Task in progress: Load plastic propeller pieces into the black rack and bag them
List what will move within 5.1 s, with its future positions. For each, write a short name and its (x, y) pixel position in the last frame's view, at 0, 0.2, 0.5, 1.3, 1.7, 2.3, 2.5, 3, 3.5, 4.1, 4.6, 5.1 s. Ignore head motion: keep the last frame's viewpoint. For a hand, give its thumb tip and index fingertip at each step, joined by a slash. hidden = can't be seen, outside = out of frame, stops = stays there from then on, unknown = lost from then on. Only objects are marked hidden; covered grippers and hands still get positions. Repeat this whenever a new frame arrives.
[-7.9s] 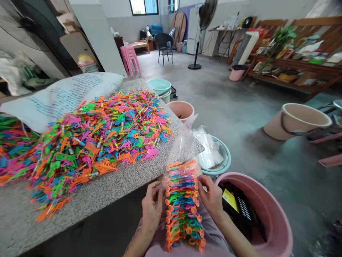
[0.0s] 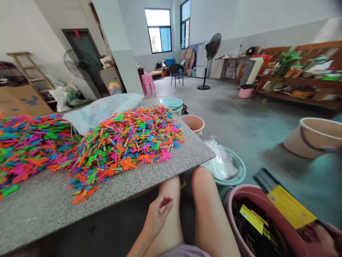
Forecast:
black slotted rack with yellow label: hidden (210, 171) (164, 169) (178, 162) (179, 162) (174, 161) (170, 165) (172, 165) (174, 166) (175, 166) (171, 166) (170, 164)
pink plastic toy piece: hidden hidden hidden (172, 155) (165, 166) (160, 167) (154, 171) (154, 172) (154, 172) (156, 173) (155, 172) (152, 166)
green and blue plastic toy pieces: hidden hidden hidden hidden hidden hidden (173, 144) (164, 152) (157, 160) (158, 161) (155, 162) (154, 160)
left hand: (173, 202)/(172, 202) (160, 189)/(154, 180) (164, 185)/(167, 177) (188, 183)/(182, 170) (187, 183)/(186, 174) (164, 173)/(162, 173) (159, 175)/(158, 177) (158, 177)/(157, 177) (158, 177)/(158, 177) (159, 177)/(159, 178) (159, 178)/(156, 175) (157, 165)/(158, 157)

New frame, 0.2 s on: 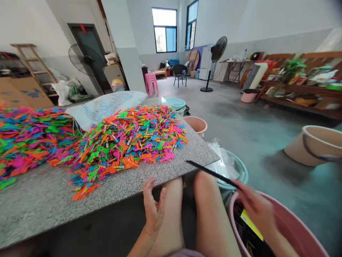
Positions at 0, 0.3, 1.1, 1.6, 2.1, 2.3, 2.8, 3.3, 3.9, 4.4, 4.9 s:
black slotted rack with yellow label: (214, 175) (167, 170) (180, 163) (181, 163) (177, 162) (172, 166) (175, 166) (176, 167) (178, 167) (174, 167) (173, 165)
pink plastic toy piece: hidden hidden (175, 156) (167, 167) (163, 167) (156, 171) (156, 172) (156, 172) (157, 174) (157, 172) (155, 166)
green and blue plastic toy pieces: hidden hidden hidden hidden hidden (177, 145) (167, 153) (159, 160) (160, 161) (157, 162) (157, 160)
left hand: (163, 190)/(157, 180) (166, 186)/(169, 178) (190, 185)/(184, 172) (188, 185)/(188, 176) (166, 174)/(164, 174) (161, 176)/(160, 177) (160, 178)/(159, 178) (160, 178)/(160, 177) (161, 178)/(160, 178) (162, 179)/(158, 175) (160, 166)/(161, 157)
right hand: (237, 195)/(232, 184) (184, 161)/(175, 158) (169, 167)/(170, 167) (165, 176)/(166, 174) (176, 151)/(172, 151) (175, 155)/(174, 156) (160, 160)/(162, 158) (157, 165)/(155, 163) (160, 164)/(157, 162) (172, 150)/(168, 147) (171, 152)/(167, 151)

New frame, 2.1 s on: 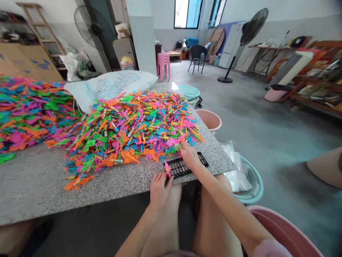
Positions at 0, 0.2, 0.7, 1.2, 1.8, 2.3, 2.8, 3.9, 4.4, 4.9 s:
black slotted rack with yellow label: (185, 166) (179, 169) (182, 170) (183, 171) (185, 171) (180, 171) (182, 171) (182, 171) (184, 169) (184, 166)
pink plastic toy piece: (167, 169) (159, 172) (159, 173) (159, 173) (160, 175) (160, 174) (158, 170) hidden (161, 178) (162, 177)
green and blue plastic toy pieces: hidden (187, 144) (174, 153) (163, 159) (165, 160) (161, 162) (163, 162) (163, 170) hidden hidden
pink plastic toy pieces with orange tips: hidden hidden hidden hidden hidden (175, 145) (175, 145) (177, 147) (185, 165) (175, 177)
left hand: (171, 178)/(168, 177) (165, 179)/(163, 180) (163, 181)/(162, 180) (163, 181)/(162, 180) (164, 181)/(163, 181) (165, 184)/(161, 178) (165, 169)/(167, 159) (168, 175)/(169, 162) (167, 182)/(168, 166) (164, 181)/(169, 168)
right hand: (185, 151)/(180, 150) (184, 156)/(182, 157) (165, 160)/(168, 158) (161, 164)/(159, 161) (164, 164)/(161, 161) (180, 149)/(176, 145) (179, 151)/(175, 148) (181, 151)/(186, 152) (173, 178)/(175, 175) (172, 180)/(171, 179)

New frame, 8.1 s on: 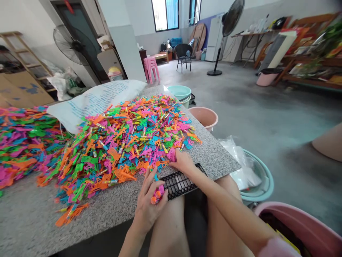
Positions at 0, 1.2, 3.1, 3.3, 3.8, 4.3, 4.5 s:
magenta plastic toy piece: (172, 155) (162, 179) (161, 183) (161, 184) (159, 186) stops
orange and pink plastic toy pieces: hidden hidden (180, 144) (187, 145) (183, 155) (187, 174) (176, 182)
left hand: (163, 190)/(165, 184) (161, 191)/(163, 184) (163, 185)/(164, 173) (165, 186)/(164, 172) (164, 189)/(163, 174) (163, 189)/(161, 170) (163, 191)/(162, 170)
right hand: (173, 162)/(177, 155) (164, 178)/(159, 177) (178, 152)/(181, 147) (186, 155)/(187, 150) (186, 157)/(189, 153) (176, 184)/(175, 175) (169, 194)/(169, 193)

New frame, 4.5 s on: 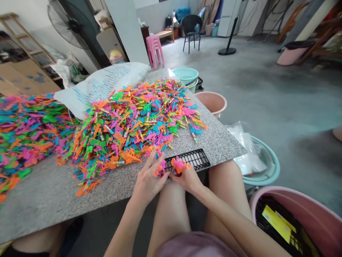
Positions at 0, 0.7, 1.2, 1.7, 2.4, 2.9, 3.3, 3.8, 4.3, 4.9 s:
orange and pink plastic toy pieces: (178, 165) (165, 166) (164, 170) (158, 171) (159, 173) (158, 170) stops
blue and pink plastic toy pieces: hidden (195, 130) (195, 130) (180, 139) (157, 152) (156, 154) (157, 157) (154, 155) (151, 156) (148, 154)
orange and green plastic toy pieces: hidden hidden hidden hidden (199, 122) (200, 118) (195, 132) (191, 136) (168, 164) (160, 170)
left hand: (166, 172)/(165, 153) (168, 174)/(167, 159) (167, 171)/(167, 158) (163, 174)/(163, 165) stops
right hand: (172, 175)/(172, 174) (167, 173)/(167, 171) (174, 164)/(173, 158) unknown

